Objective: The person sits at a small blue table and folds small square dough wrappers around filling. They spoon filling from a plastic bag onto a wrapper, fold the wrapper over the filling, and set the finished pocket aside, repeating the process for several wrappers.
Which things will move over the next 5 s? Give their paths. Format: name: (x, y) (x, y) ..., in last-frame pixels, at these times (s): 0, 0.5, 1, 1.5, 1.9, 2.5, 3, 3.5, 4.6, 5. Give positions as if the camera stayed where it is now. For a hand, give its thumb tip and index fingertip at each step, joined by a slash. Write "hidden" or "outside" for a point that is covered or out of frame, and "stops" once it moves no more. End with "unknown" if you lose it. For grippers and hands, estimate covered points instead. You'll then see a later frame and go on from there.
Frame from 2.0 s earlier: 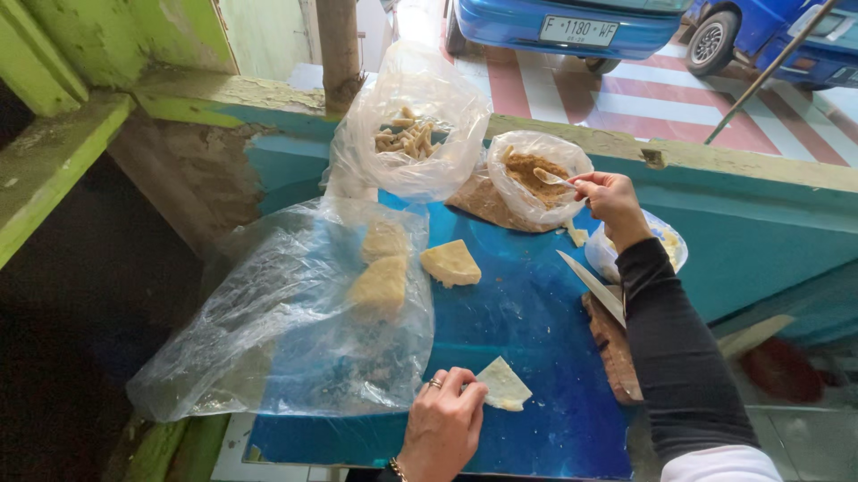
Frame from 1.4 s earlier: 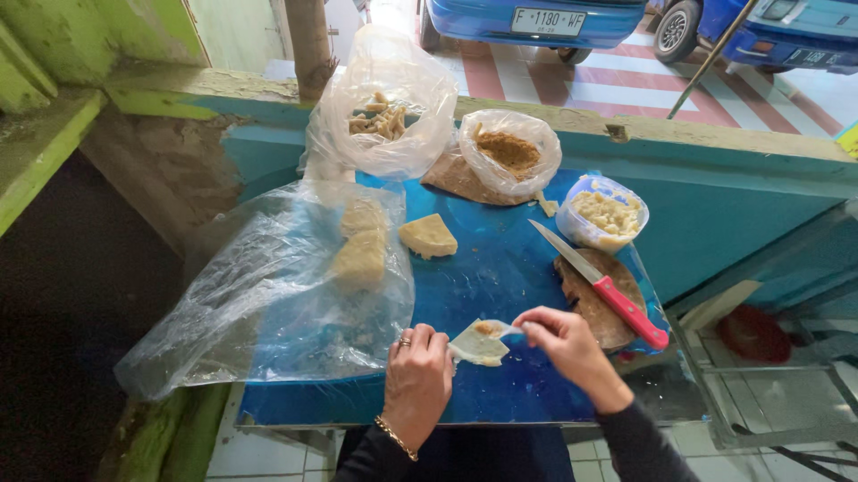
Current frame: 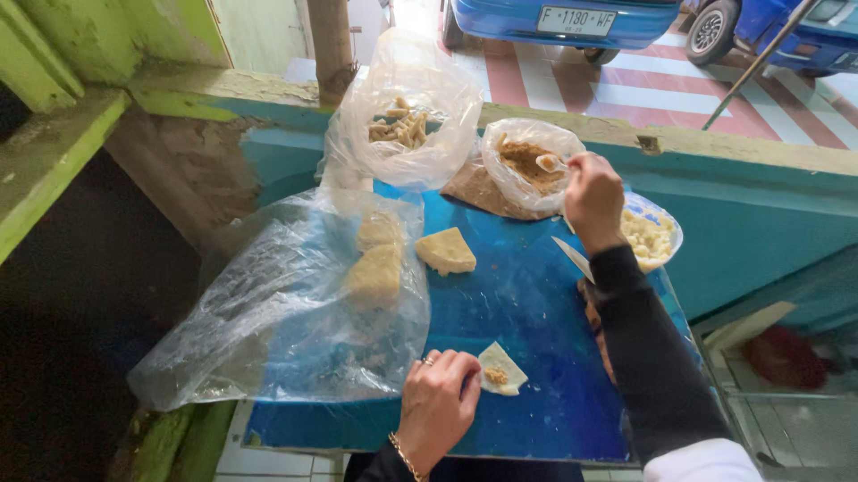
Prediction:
small plastic spoon: (551, 163) (499, 167) stops
dough wrapper with filling: (500, 371) (492, 380) (484, 387) (483, 376) (482, 374) (481, 372) (488, 381) (481, 374) (487, 372) (478, 360)
left hand: (480, 374)/(475, 374) (482, 388)/(479, 385) (471, 404)/(472, 398) (473, 388)/(471, 388) (474, 377)/(474, 367) (477, 387)/(469, 381) (479, 371)/(478, 373) (472, 363)/(475, 364) (483, 368)/(480, 368) (476, 354)/(476, 353)
right hand: (576, 161)/(571, 155) (516, 359)/(517, 352) (499, 403)/(507, 387) (490, 408)/(488, 389) (485, 385)/(490, 378) (487, 382)/(487, 377) (490, 391)/(492, 379) (489, 389)/(489, 379) (492, 384)/(491, 374) (488, 380)/(485, 357)

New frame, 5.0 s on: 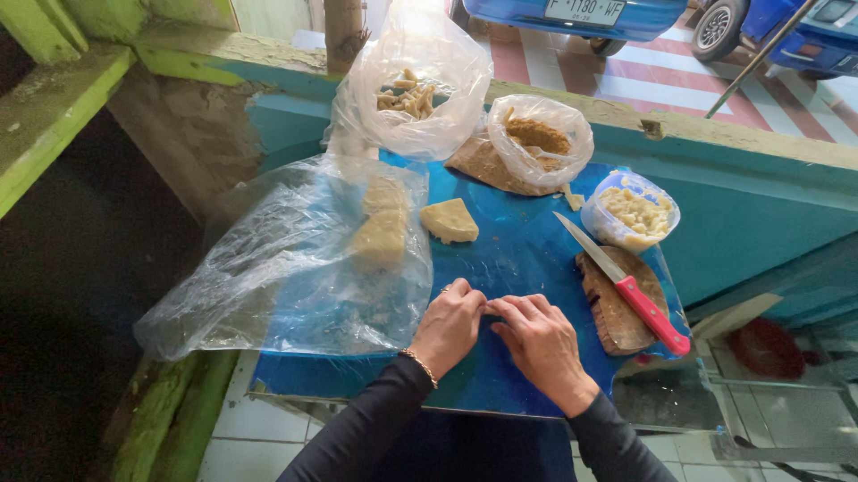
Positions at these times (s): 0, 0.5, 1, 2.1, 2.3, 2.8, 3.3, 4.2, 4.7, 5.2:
dough wrapper with filling: (485, 309) (577, 48) hidden hidden hidden hidden hidden hidden hidden hidden
stack of dough wrappers: (449, 220) (449, 220) (439, 216) (479, 187) (494, 182) (481, 294) (485, 312) (485, 322) stops
left hand: (484, 304)/(483, 303) (468, 298)/(473, 289) (467, 302)/(467, 296) (453, 253)/(451, 231) (454, 248)/(457, 236) (479, 309)/(487, 285) (486, 321)/(483, 297) (484, 320)/(487, 306) (475, 313)/(490, 298) (483, 316)/(495, 300)
right hand: (496, 326)/(493, 303) (581, 67)/(586, 45) (446, 228)/(452, 217) (487, 178)/(483, 179) (509, 175)/(502, 174) (500, 317)/(499, 302) (505, 310)/(501, 304) (510, 323)/(501, 316) (496, 326)/(496, 312) (498, 319)/(494, 313)

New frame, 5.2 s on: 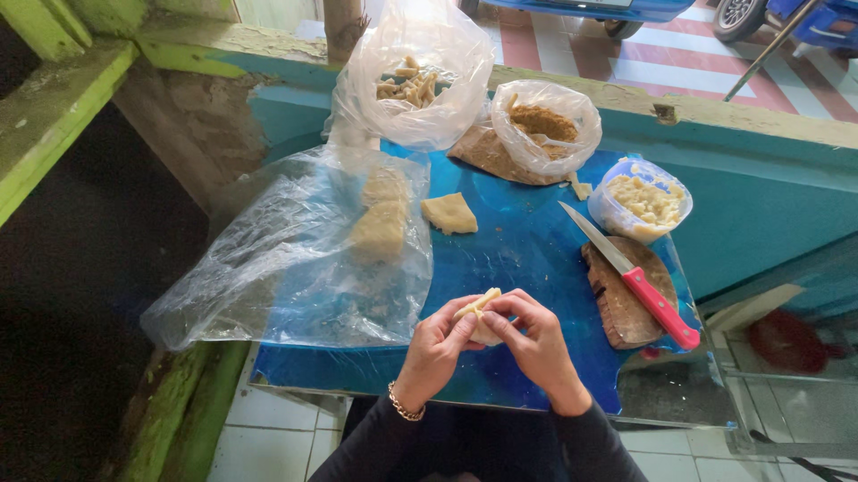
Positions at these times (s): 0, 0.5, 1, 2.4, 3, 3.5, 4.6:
thin square dough wrapper: hidden hidden hidden hidden (516, 315) (555, 256) (495, 288)
left hand: (474, 313)/(487, 297) (456, 304)/(482, 292) (490, 354)/(484, 285) (479, 324)/(482, 293) (478, 332)/(481, 292) (465, 332)/(467, 293) (460, 305)/(477, 285)
right hand: (489, 316)/(486, 311) (509, 322)/(508, 304) (514, 350)/(517, 334) (498, 325)/(504, 305) (521, 291)/(518, 289) (569, 238)/(562, 240) (512, 307)/(508, 305)

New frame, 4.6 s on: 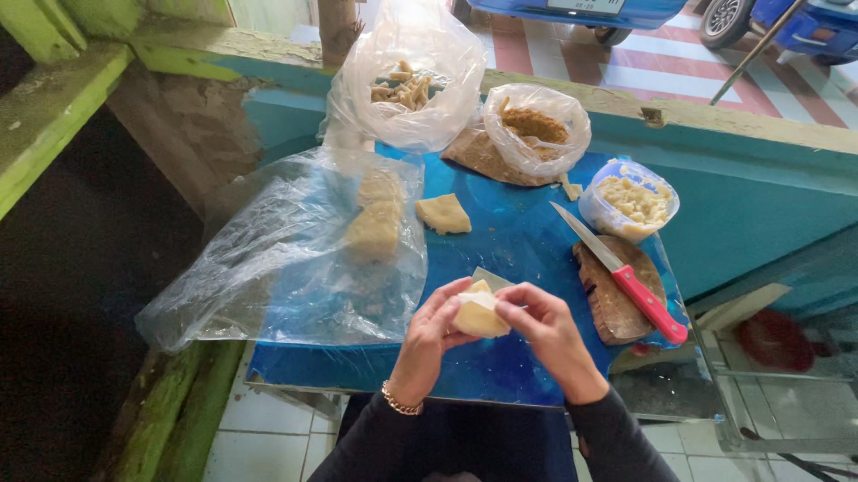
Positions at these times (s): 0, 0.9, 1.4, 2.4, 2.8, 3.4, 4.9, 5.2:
stack of dough wrappers: (479, 312) (428, 307) (450, 313) (463, 333) (433, 320) (431, 321) (478, 338) (479, 349)
left hand: (453, 302)/(469, 283) (413, 304)/(420, 280) (430, 313)/(441, 283) (455, 339)/(459, 303) (423, 325)/(423, 290) (423, 325)/(423, 290) (473, 351)/(469, 305) (467, 357)/(467, 314)
right hand: (503, 304)/(500, 303) (505, 331)/(497, 319) (507, 338)/(499, 317) (543, 302)/(531, 301) (512, 337)/(506, 327) (520, 303)/(517, 293) (491, 340)/(494, 333) (494, 339)/(493, 336)

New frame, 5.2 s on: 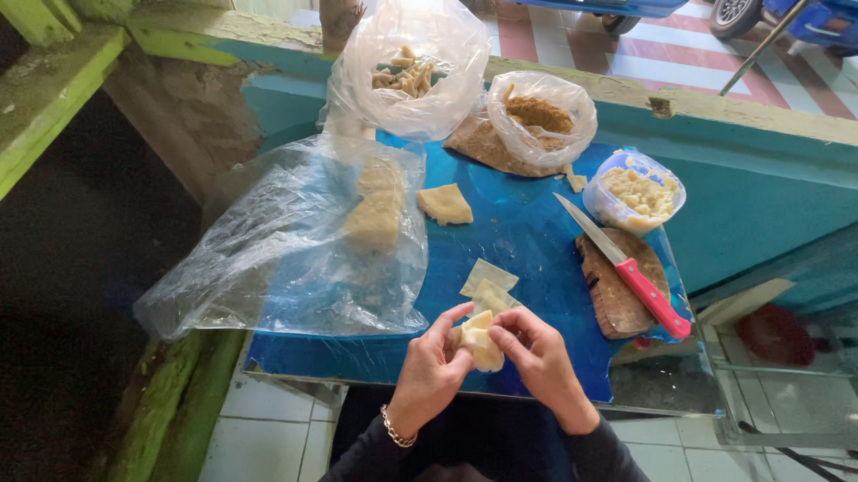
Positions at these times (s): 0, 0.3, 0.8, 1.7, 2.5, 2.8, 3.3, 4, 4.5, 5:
stack of dough wrappers: (479, 340) (480, 340) (456, 344) (432, 327) (460, 198) (448, 198) stops
thin square dough wrapper: hidden (495, 333) (530, 317) (494, 347) (512, 340) stops
left hand: (466, 348)/(467, 305) (464, 346)/(469, 305) (443, 351)/(449, 307) (417, 333)/(421, 293) (449, 185)/(451, 169) (455, 256)/(460, 234) (483, 343)/(487, 327) (491, 359)/(491, 341) (502, 364)/(498, 338) (502, 366)/(497, 334)
right hand: (494, 330)/(493, 328) (511, 321)/(499, 324) (537, 320)/(534, 299) (480, 372)/(498, 334) (588, 163)/(587, 143) (621, 203)/(634, 201) (642, 239)/(647, 206) (639, 223)/(634, 193) (542, 328)/(493, 310) (536, 289)/(497, 267)

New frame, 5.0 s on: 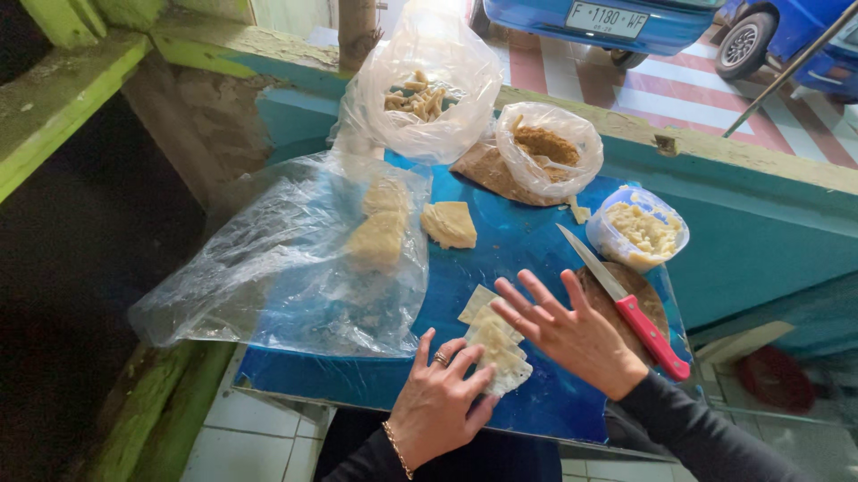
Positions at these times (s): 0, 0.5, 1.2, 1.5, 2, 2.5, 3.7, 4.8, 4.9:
small plastic spoon: (517, 125) (517, 125) (517, 125) (517, 125) (517, 125) (517, 125) hidden (560, 169) (555, 209)
left hand: (492, 399)/(490, 366) (492, 375)/(485, 351) (483, 359)/(480, 342) (481, 359)/(482, 340) (478, 363)/(482, 340) (475, 359)/(479, 344) (476, 363)/(472, 355) (473, 360)/(474, 351) (471, 357)/(474, 348)
right hand: (532, 321)/(493, 297) (531, 309)/(485, 295) (516, 293)/(475, 275) (582, 243)/(583, 212) (629, 290)/(652, 259) (619, 311)/(594, 284) (556, 160)/(561, 161) (591, 179)/(577, 180) (590, 222)/(574, 224)

